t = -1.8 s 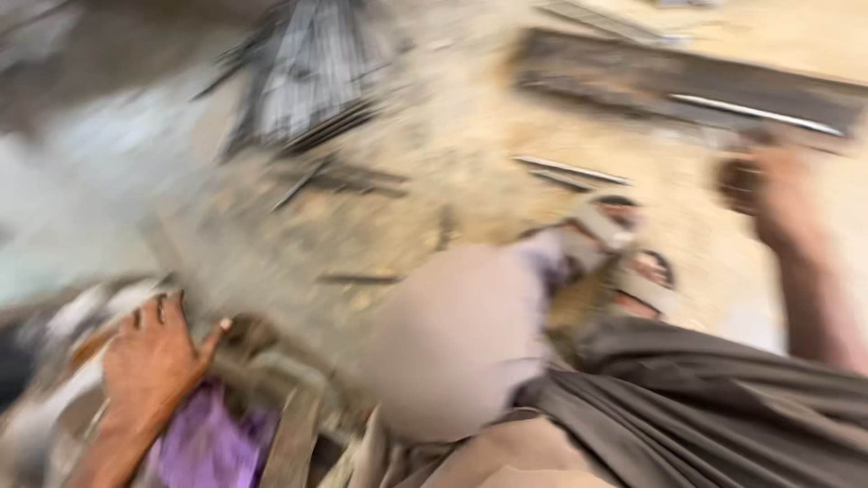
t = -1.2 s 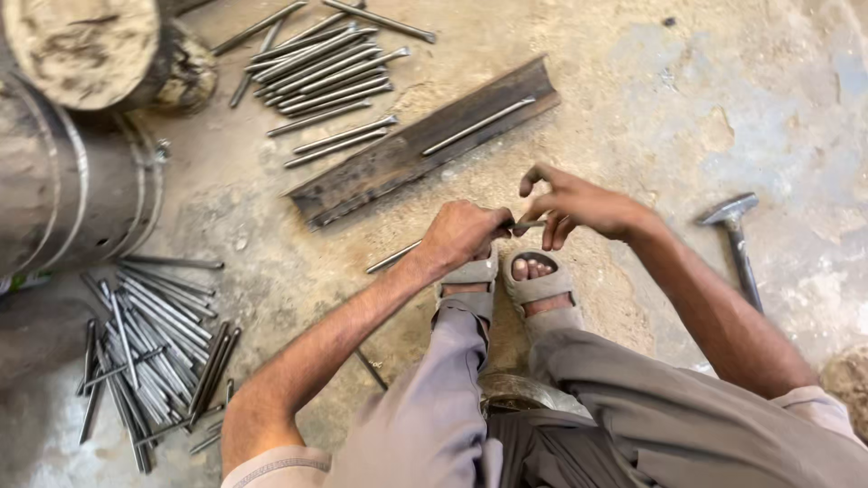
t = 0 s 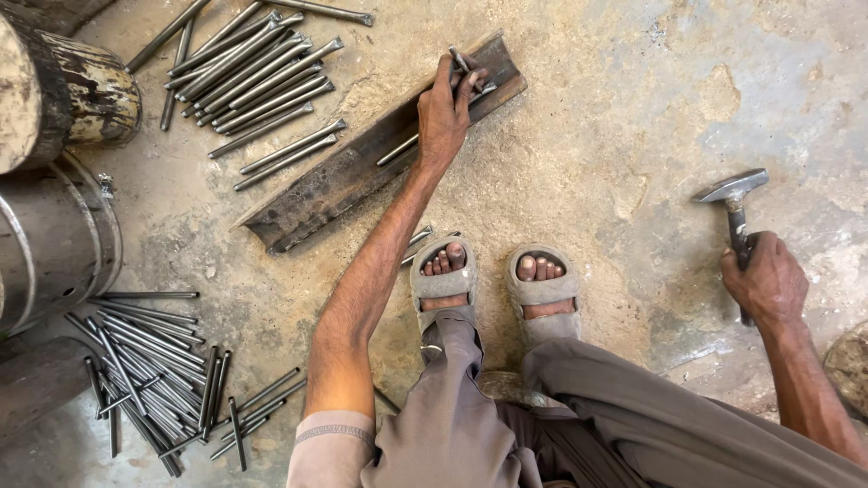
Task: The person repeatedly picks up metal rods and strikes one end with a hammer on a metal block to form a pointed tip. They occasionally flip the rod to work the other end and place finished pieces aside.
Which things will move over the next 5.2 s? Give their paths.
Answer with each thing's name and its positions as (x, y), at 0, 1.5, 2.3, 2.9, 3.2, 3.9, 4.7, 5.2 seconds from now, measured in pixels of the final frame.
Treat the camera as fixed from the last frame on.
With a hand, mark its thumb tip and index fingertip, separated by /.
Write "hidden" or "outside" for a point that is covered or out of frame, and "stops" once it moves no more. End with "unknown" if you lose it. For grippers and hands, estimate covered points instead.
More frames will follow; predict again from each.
metal hammer with dark handle: (738, 233) (581, 65) (588, 71) (561, 78) (530, 104) (526, 113) (626, 141) (522, 135)
short pointed steel punch: (462, 65) (485, 69) (499, 73) (490, 75) (492, 75) (517, 127) (542, 178) (473, 195)
steel rod with flattened end: (414, 141) (414, 141) (414, 141) (414, 141) (414, 141) (414, 141) (414, 141) (440, 128)
left hand: (474, 72)/(470, 57) (485, 75)/(482, 48) (487, 81)/(496, 56) (473, 79)/(485, 48) (482, 79)/(496, 52) (483, 81)/(493, 50) (535, 179)/(518, 160) (419, 154)/(398, 133)
right hand: (720, 247)/(749, 245) (594, 113)/(588, 149) (590, 116)/(602, 136) (592, 119)/(607, 146) (566, 135)/(585, 147) (561, 136)/(578, 154) (635, 169)/(622, 200) (545, 165)/(547, 182)

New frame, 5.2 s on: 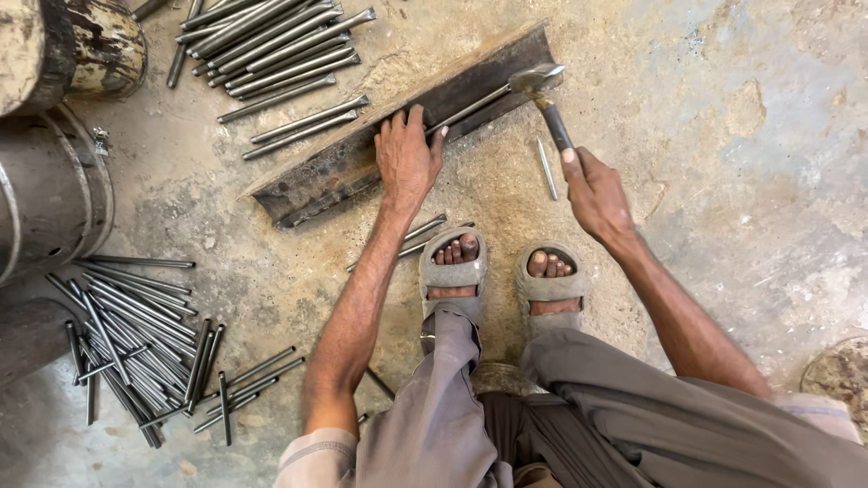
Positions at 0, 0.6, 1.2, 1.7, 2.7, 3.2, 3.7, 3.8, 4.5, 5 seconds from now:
metal hammer with dark handle: (553, 125) (561, 122) (549, 124) (559, 121) (567, 116) (548, 122) (545, 124) (565, 107) (583, 128) (568, 133)
left hand: (440, 135)/(419, 111) (436, 135)/(431, 119) (432, 132)/(430, 121) (428, 135)/(433, 121) (437, 132)/(430, 118) (438, 128)/(431, 110) (437, 126)/(429, 105) (437, 126)/(430, 109) (440, 134)/(429, 114) (437, 139)/(433, 121)
right hand: (570, 157)/(568, 175) (572, 149)/(573, 176) (559, 151)/(563, 173) (562, 151)/(563, 167) (573, 151)/(569, 165) (557, 148)/(562, 170) (565, 148)/(574, 154) (573, 139)/(576, 153) (589, 163)/(583, 187) (576, 165)/(574, 188)

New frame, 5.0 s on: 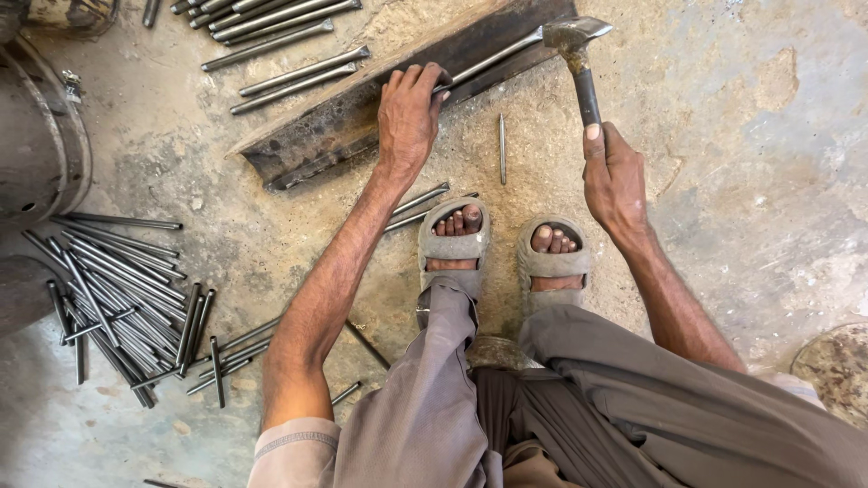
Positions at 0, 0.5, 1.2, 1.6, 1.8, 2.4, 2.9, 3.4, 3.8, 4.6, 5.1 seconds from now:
metal hammer with dark handle: (586, 95) (564, 82) (611, 81) (573, 83) (580, 82) (643, 170) (619, 163) (547, 122) (572, 131) (567, 121) (550, 123)
steel rod with flattened end: (481, 64) (477, 66) (488, 60) (486, 59) (489, 62) (485, 79) (502, 110) (466, 122) stops
left hand: (443, 96)/(440, 77) (434, 91)/(434, 73) (436, 89)/(437, 73) (436, 88)/(434, 64) (437, 88)/(436, 66) (448, 102)/(437, 86) (458, 164)/(467, 162) (448, 153)/(449, 169) (448, 158)/(452, 172) (449, 153)/(454, 167) (451, 153)/(453, 163)
right hand: (593, 131)/(588, 157) (575, 113)/(579, 142) (604, 105)/(602, 95) (572, 113)/(580, 121) (587, 119)/(582, 140) (639, 199)/(625, 221) (619, 190)/(608, 213) (561, 148)/(566, 162) (580, 149)/(574, 163) (574, 146)/(576, 160) (568, 147)/(572, 167)

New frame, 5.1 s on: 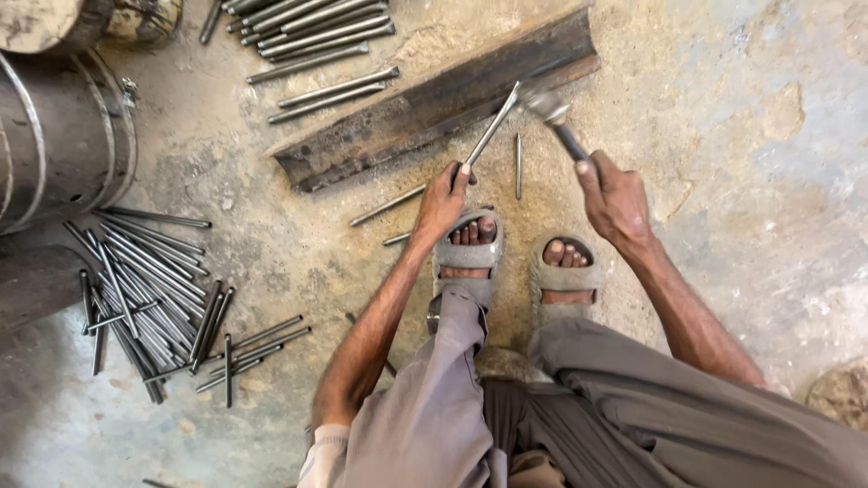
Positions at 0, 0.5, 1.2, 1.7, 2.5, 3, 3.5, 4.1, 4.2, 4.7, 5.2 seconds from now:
metal hammer with dark handle: (567, 140) (646, 168) (642, 169) (640, 169) (601, 194) (612, 181) (616, 187) stops
short pointed steel punch: (518, 165) (518, 165) (518, 165) (518, 165) (518, 165) (518, 165) (518, 165) (523, 162) (529, 161) (593, 130) (567, 46)
steel rod with flattened end: (488, 133) (525, 147) (538, 154) (541, 151) (690, 84) stops
steel rod with flattened end: hidden hidden hidden hidden hidden hidden (372, 25) (498, 54) (480, 86) (496, 91) (475, 106)
left hand: (471, 165)/(472, 175) (481, 192)/(473, 180) (491, 197)/(482, 186) (493, 195)/(484, 183) (639, 130)/(620, 122) outside (388, 32)/outside (476, 72)/(483, 56) (497, 83)/(514, 59) (505, 94)/(516, 76) (540, 89)/(539, 57)
right hand: (583, 163)/(587, 183) (645, 193)/(648, 211) (640, 196)/(645, 216) (637, 197)/(643, 216) (590, 208)/(614, 196) (613, 208)/(633, 207) (520, 189)/(541, 180) (523, 180)/(538, 174) (530, 184)/(545, 179) (594, 135)/(598, 131) (559, 44)/(568, 44)

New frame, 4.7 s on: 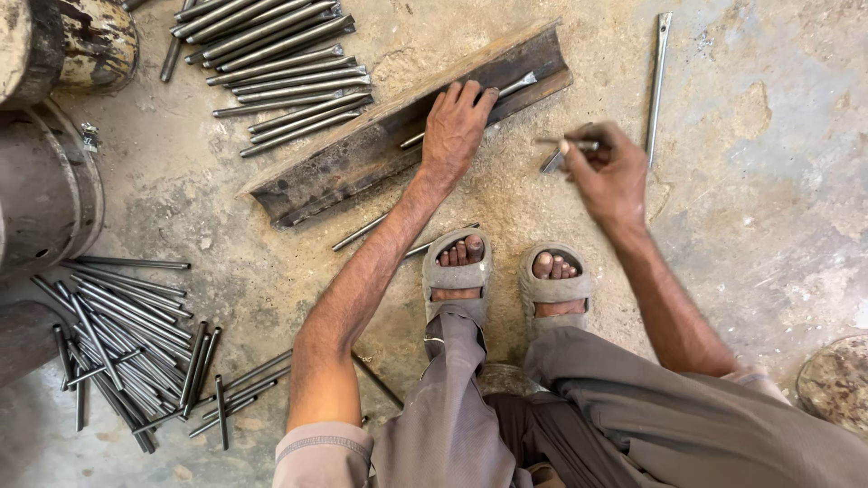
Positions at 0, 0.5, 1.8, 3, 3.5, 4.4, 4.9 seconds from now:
metal hammer with dark handle: (556, 160) (556, 160) (590, 187) (620, 104) (625, 95) (616, 124) (613, 127)
short pointed steel punch: (570, 144) (537, 62) (521, 72) (533, 71) (534, 67) (514, 69) (515, 67)
steel rod with flattened end: (471, 111) (447, 133) stops
left hand: (479, 107)/(488, 89) (513, 100)/(510, 69) (507, 89)/(509, 68) (514, 79)/(521, 51) (514, 77)/(523, 47) (516, 78)/(517, 61) (514, 80)/(512, 59)
right hand: (571, 144)/(574, 139) (529, 58)/(538, 56) (598, 220)/(618, 212) (645, 155)/(645, 172) (644, 139)/(640, 159) (632, 165)/(634, 189) (629, 168)/(630, 192)

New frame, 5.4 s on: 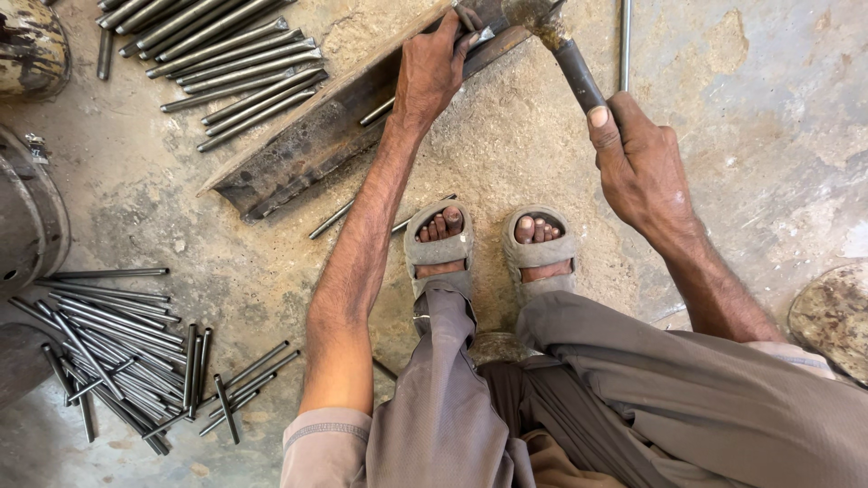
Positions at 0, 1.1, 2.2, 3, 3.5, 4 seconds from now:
metal hammer with dark handle: (575, 72) (597, 50) (611, 23) (546, 66) (567, 41) (578, 52)
short pointed steel punch: (467, 19) (491, 17) (484, 26) (482, 23) (485, 21) (484, 16)
left hand: (472, 38)/(467, 11) (469, 33)/(488, 1) (462, 30)/(482, 7) (461, 27)/outside (467, 27)/outside (459, 31)/outside
right hand: (596, 113)/(602, 139) (592, 94)/(596, 98) (591, 98)/(601, 107) (583, 95)/(594, 95) (588, 81)/(592, 99) (583, 84)/(589, 101)

